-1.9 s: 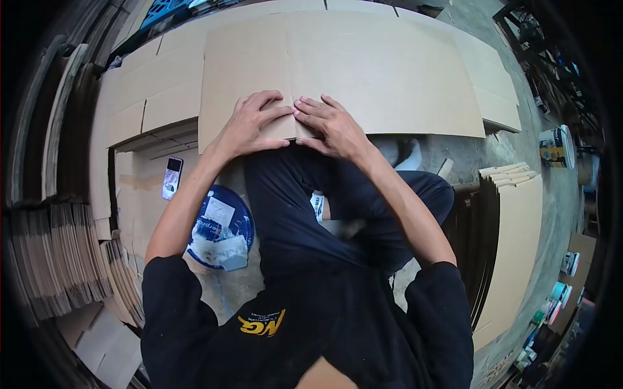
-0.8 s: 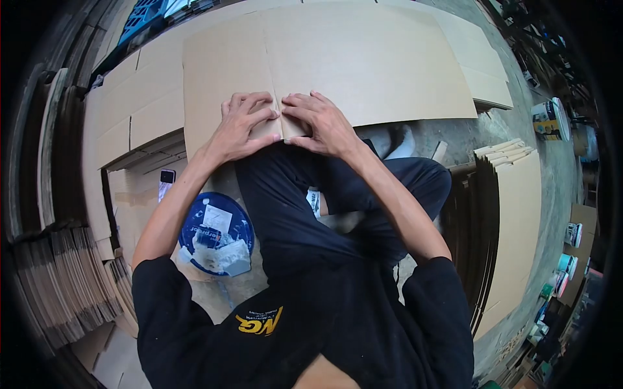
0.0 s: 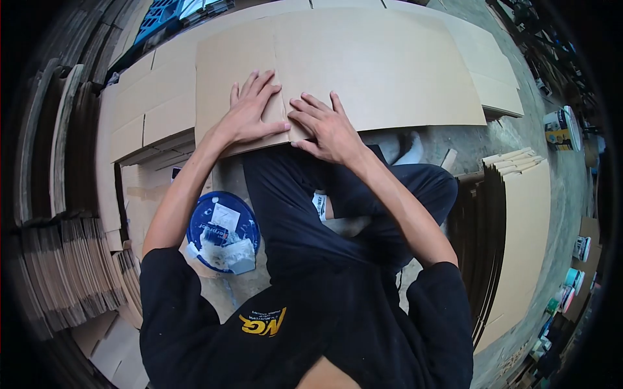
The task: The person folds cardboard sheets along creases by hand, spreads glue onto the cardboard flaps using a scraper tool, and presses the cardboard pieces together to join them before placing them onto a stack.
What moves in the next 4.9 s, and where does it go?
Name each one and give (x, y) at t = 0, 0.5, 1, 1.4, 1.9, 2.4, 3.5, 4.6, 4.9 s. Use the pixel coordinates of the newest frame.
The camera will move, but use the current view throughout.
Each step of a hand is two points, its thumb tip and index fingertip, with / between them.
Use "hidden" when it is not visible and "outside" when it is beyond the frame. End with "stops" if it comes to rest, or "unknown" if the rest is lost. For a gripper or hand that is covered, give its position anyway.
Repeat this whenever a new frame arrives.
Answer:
folded brown cardboard box with glued seam: (331, 75) (326, 76) (330, 72) (331, 70) (337, 67) (339, 66) (339, 48) (340, 68) (339, 64)
left hand: (282, 127)/(278, 88) (282, 124)/(277, 86) (283, 126)/(276, 87) (279, 116)/(273, 75) (264, 95)/(261, 40) (268, 101)/(264, 40) (278, 102)/(269, 42) (274, 83)/(269, 41) (293, 61)/(269, 44)
right hand: (297, 143)/(293, 114) (296, 141)/(296, 112) (295, 141)/(297, 111) (435, 69)/(450, 58) (451, 78)/(467, 73) (470, 67)/(483, 65) unknown

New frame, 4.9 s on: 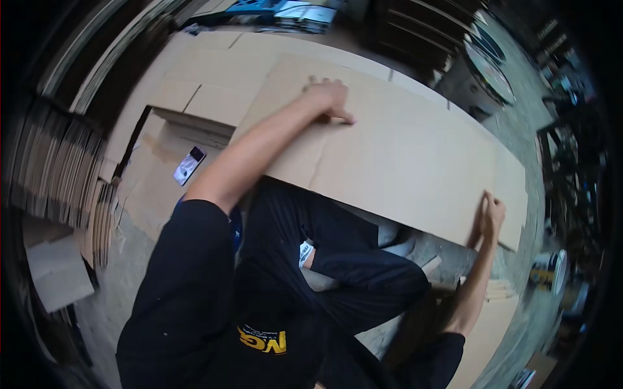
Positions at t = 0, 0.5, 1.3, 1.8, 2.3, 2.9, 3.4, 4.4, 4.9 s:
folded brown cardboard box with glued seam: (382, 144) (388, 137) (390, 134) (374, 142) (372, 143) (369, 138) (368, 141) (364, 149) (383, 145)
left hand: (348, 123)/(337, 95) (339, 100)/(336, 96) (334, 99)/(334, 97) (332, 97)/(339, 89) (346, 75)/(348, 70) (340, 77)/(347, 71) (344, 77)/(348, 73) (352, 78)/(353, 70) (352, 80)/(349, 77)
right hand: (487, 192)/(488, 199) (554, 171)/(550, 176) (564, 160)/(562, 170) (477, 192)/(488, 195) (420, 114)/(431, 102) (382, 85)/(389, 83) (380, 85)/(388, 83) (481, 195)/(490, 202) (546, 181)/(543, 184)

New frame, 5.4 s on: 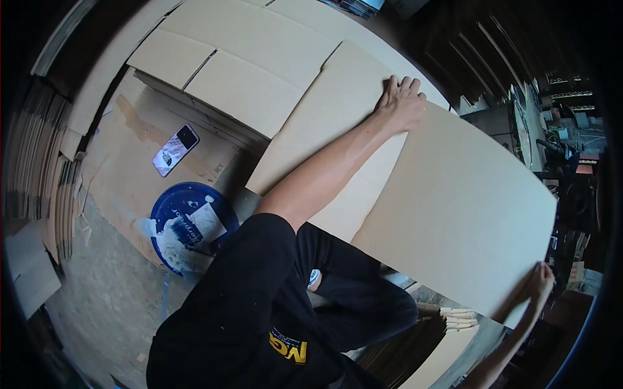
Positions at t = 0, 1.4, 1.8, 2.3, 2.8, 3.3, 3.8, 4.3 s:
folded brown cardboard box with glued seam: (428, 185) (407, 183) (408, 181) (406, 182) (402, 185) (416, 204) (438, 211) (436, 207)
left hand: (419, 109)/(413, 104) (410, 96)/(413, 92) (411, 94)/(414, 91) (417, 96)/(416, 91) (416, 94)/(415, 92) (409, 87)/(409, 83) (404, 82)/(404, 78) (402, 79)/(404, 75)
right hand: (542, 263)/(541, 262) (429, 114)/(430, 110) (433, 112)/(433, 108) (431, 113)/(433, 108) (435, 116)/(434, 115) (432, 113)/(434, 111) (485, 241)/(489, 246) (484, 240)/(482, 246)

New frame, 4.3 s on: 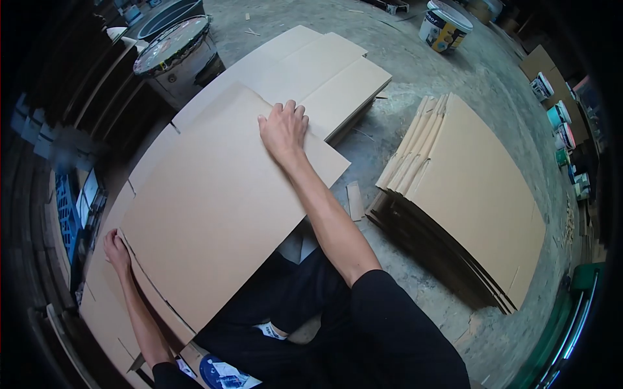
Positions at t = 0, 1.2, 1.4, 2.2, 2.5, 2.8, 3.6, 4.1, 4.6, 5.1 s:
folded brown cardboard box with glued seam: (209, 204) (192, 238) (193, 238) (191, 240) (194, 238) (187, 243) (192, 235) (188, 240) (200, 232) (189, 241)
left hand: (114, 236)/(114, 229) (117, 235)/(118, 228) (118, 234)/(119, 228) (117, 236)/(118, 227) (114, 240)/(116, 233) (113, 240)/(116, 234) (118, 234)/(119, 226) (118, 233)/(119, 224) (118, 232)/(117, 224) (115, 256)/(108, 246)
right hand: (262, 118)/(279, 113) (124, 218)/(125, 211) (125, 217)/(125, 214) (138, 259)/(144, 247) (146, 246)/(149, 231) (159, 285)/(167, 279) (142, 255)/(148, 246) (168, 297)/(173, 292) (397, 266)/(405, 273) (312, 287)/(314, 276)

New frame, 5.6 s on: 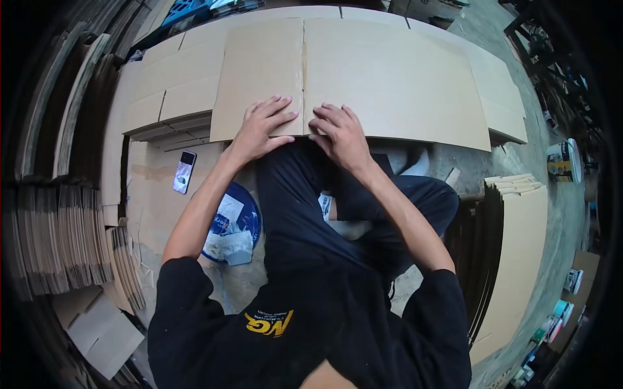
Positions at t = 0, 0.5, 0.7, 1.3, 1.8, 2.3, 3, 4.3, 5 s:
folded brown cardboard box with glued seam: (350, 78) (350, 78) (352, 76) (353, 78) (359, 78) (380, 82) (384, 148) (527, 286) (522, 279)
right hand: (314, 137)/(313, 122) (315, 138)/(316, 122) (315, 139)/(315, 123) (319, 135)/(315, 124) (319, 135)/(315, 126) (340, 140)/(340, 134) (298, 151)/(304, 128) (516, 272)/(507, 281) (503, 280)/(496, 274)

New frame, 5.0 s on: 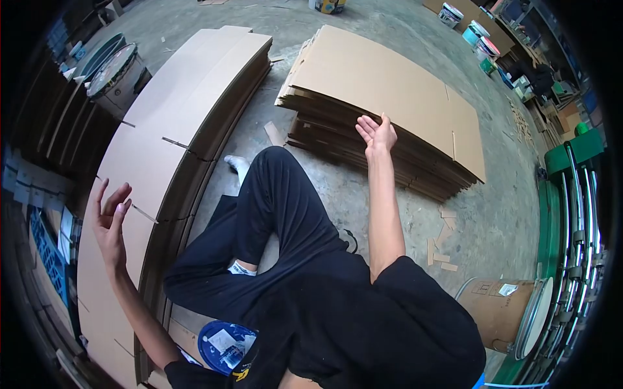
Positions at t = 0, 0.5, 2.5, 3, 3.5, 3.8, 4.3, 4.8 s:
folded brown cardboard box with glued seam: (389, 89) (389, 89) (244, 55) (141, 162) (127, 192) stops
left hand: (120, 203)/(108, 178) (155, 197)/(151, 176) (103, 28)/(98, 32) (67, 187)/(71, 189) (98, 217)/(89, 208) (156, 256)/(139, 246) (160, 261)/(144, 252) (164, 255)/(145, 246)
right hand: (386, 112)/(377, 118) (364, 125)/(372, 96) outside (75, 172)/(77, 168) (161, 243)/(142, 234) (165, 236)/(150, 233) (164, 236)/(150, 233) (165, 235)/(153, 228)

